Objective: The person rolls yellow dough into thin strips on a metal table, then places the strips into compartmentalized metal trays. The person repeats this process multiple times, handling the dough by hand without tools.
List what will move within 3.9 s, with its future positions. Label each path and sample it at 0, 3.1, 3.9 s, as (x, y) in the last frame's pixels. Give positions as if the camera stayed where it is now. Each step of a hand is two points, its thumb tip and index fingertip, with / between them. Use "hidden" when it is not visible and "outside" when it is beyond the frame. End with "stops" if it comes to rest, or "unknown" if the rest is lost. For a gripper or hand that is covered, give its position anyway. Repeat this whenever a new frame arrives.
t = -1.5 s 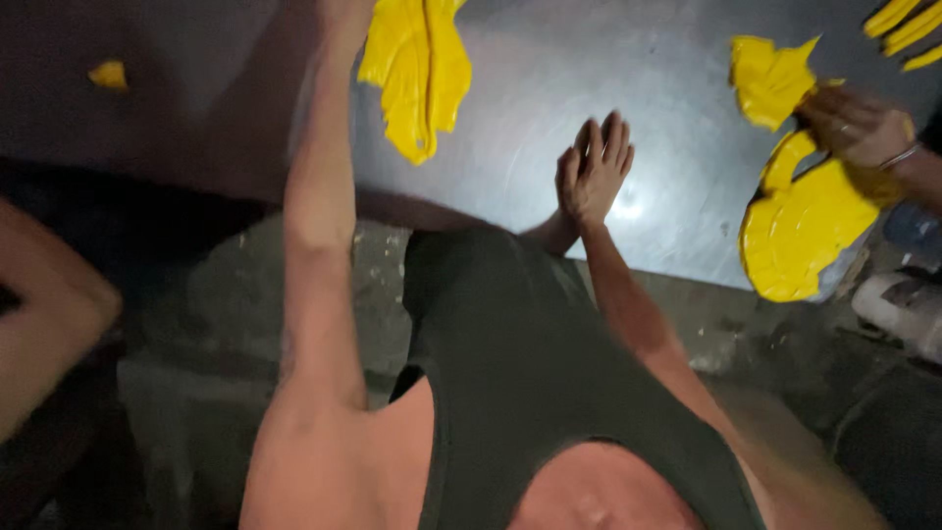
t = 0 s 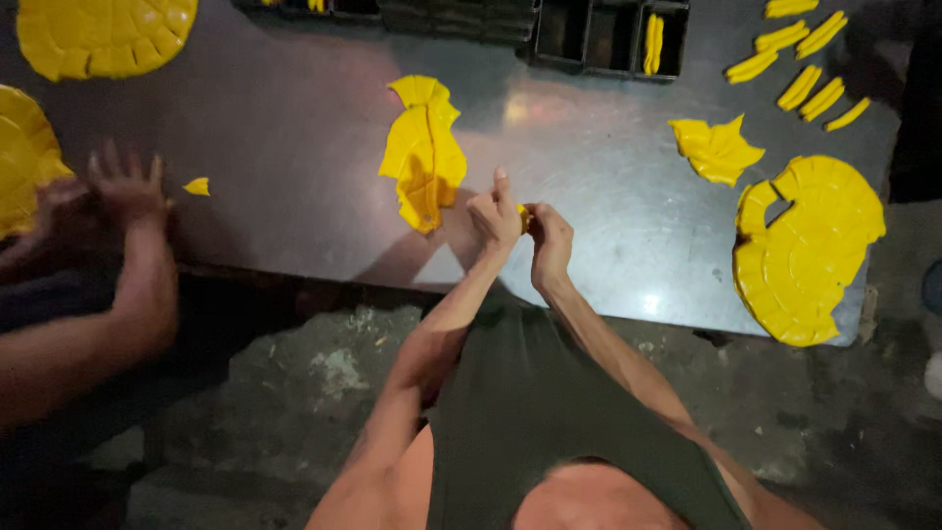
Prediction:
folded yellow dough sheet: (424, 155) (443, 181) (434, 152)
small yellow dough strip: (524, 219) (557, 267) (568, 234)
left hand: (506, 172)/(510, 200) (425, 105)/(410, 91) (486, 169)/(495, 198)
right hand: (543, 202)/(524, 211) (556, 254)/(582, 222) (523, 211)/(508, 212)

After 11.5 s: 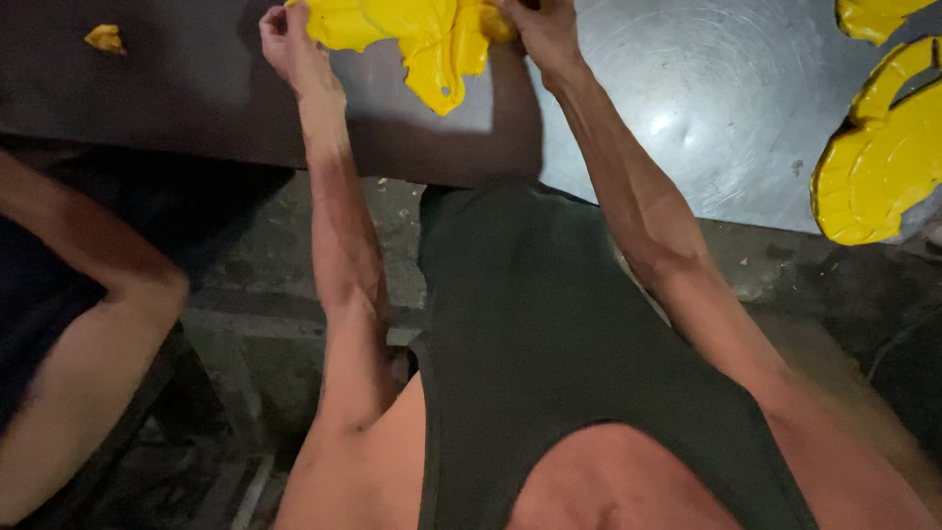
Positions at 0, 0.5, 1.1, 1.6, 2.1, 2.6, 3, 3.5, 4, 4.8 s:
folded yellow dough sheet: (419, 32) (442, 55) (471, 53) (444, 67) (427, 20) stops
yellow dough strip: hidden hidden hidden (592, 66) (606, 99) (726, 86) (685, 119) (627, 129) (610, 119) (603, 81)
triangular yellow dough scrap: hidden hidden hidden hidden hidden (533, 119) (563, 146) stops
right hand: outside (488, 4)/(491, 10) (543, 26)/(549, 25) (643, 67)/(645, 63) (660, 90)/(654, 90) (749, 62)/(750, 63) (705, 93)/(709, 85) (624, 106)/(614, 99) (602, 86)/(597, 78) (620, 8)/(602, 51)

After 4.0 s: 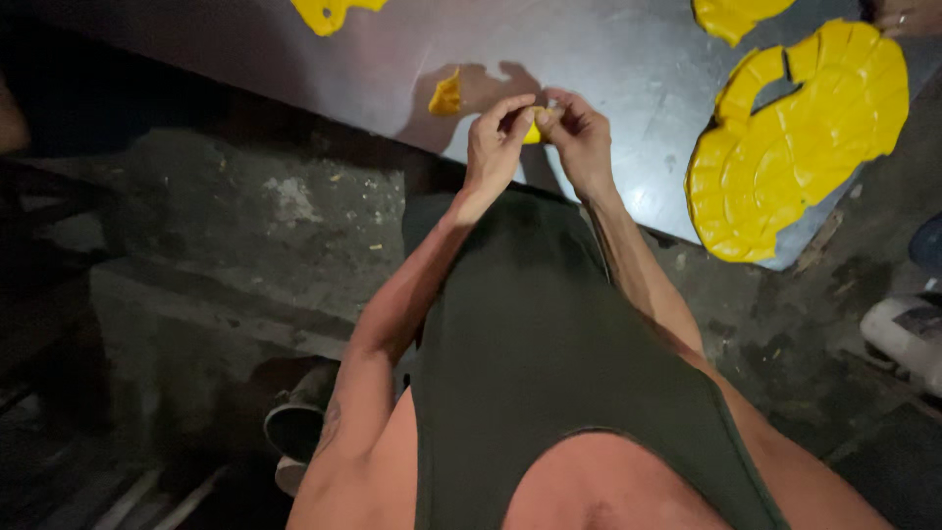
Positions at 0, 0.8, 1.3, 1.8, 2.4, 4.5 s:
yellow dough strip: (531, 128) (526, 89) (565, 76) (571, 80) (552, 80) (538, 197)
left hand: (529, 113)/(530, 99) (509, 33)/(518, 68) (551, 85)/(553, 56) (559, 121)/(571, 65) (545, 142)/(550, 109) outside
right hand: (542, 113)/(540, 107) (559, 41)/(546, 83) (559, 108)/(582, 72) (571, 104)/(581, 68) (591, 14)/outside outside

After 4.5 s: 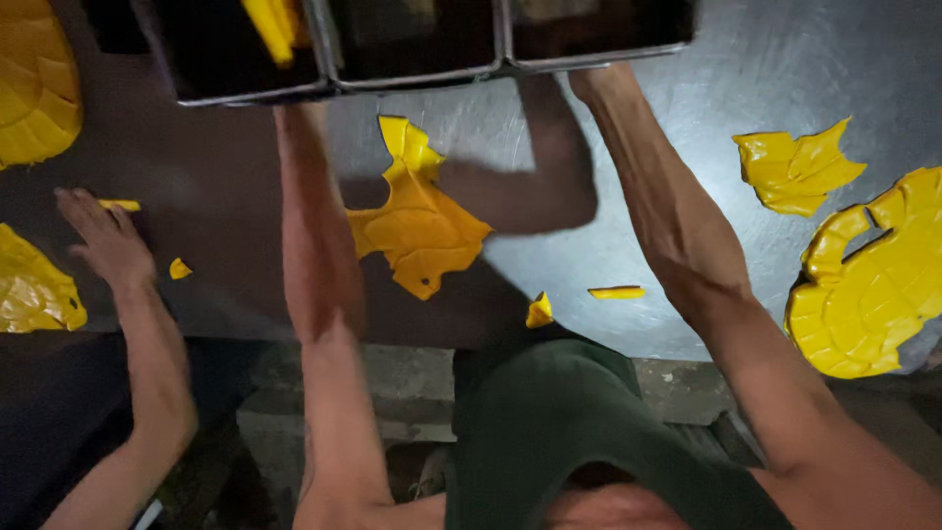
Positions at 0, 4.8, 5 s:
yellow dough strip: (615, 293) (606, 207) (600, 238)
left hand: outside (508, 228)/(511, 209) (504, 224)/(507, 206)
right hand: outside (605, 168)/(658, 134) (602, 191)/(641, 158)

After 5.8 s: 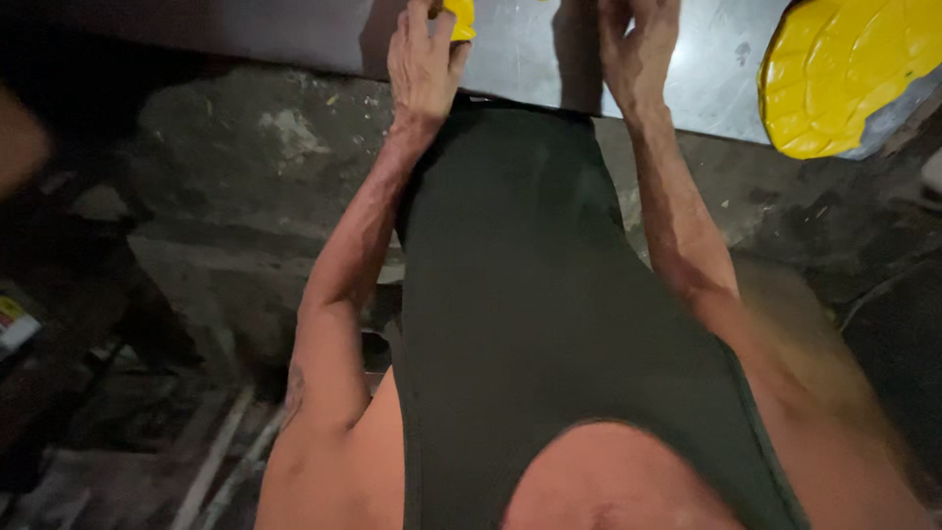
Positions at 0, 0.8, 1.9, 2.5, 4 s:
triangular yellow dough scrap: (459, 18) outside outside outside outside
left hand: (464, 42)/(446, 6) outside outside outside outside

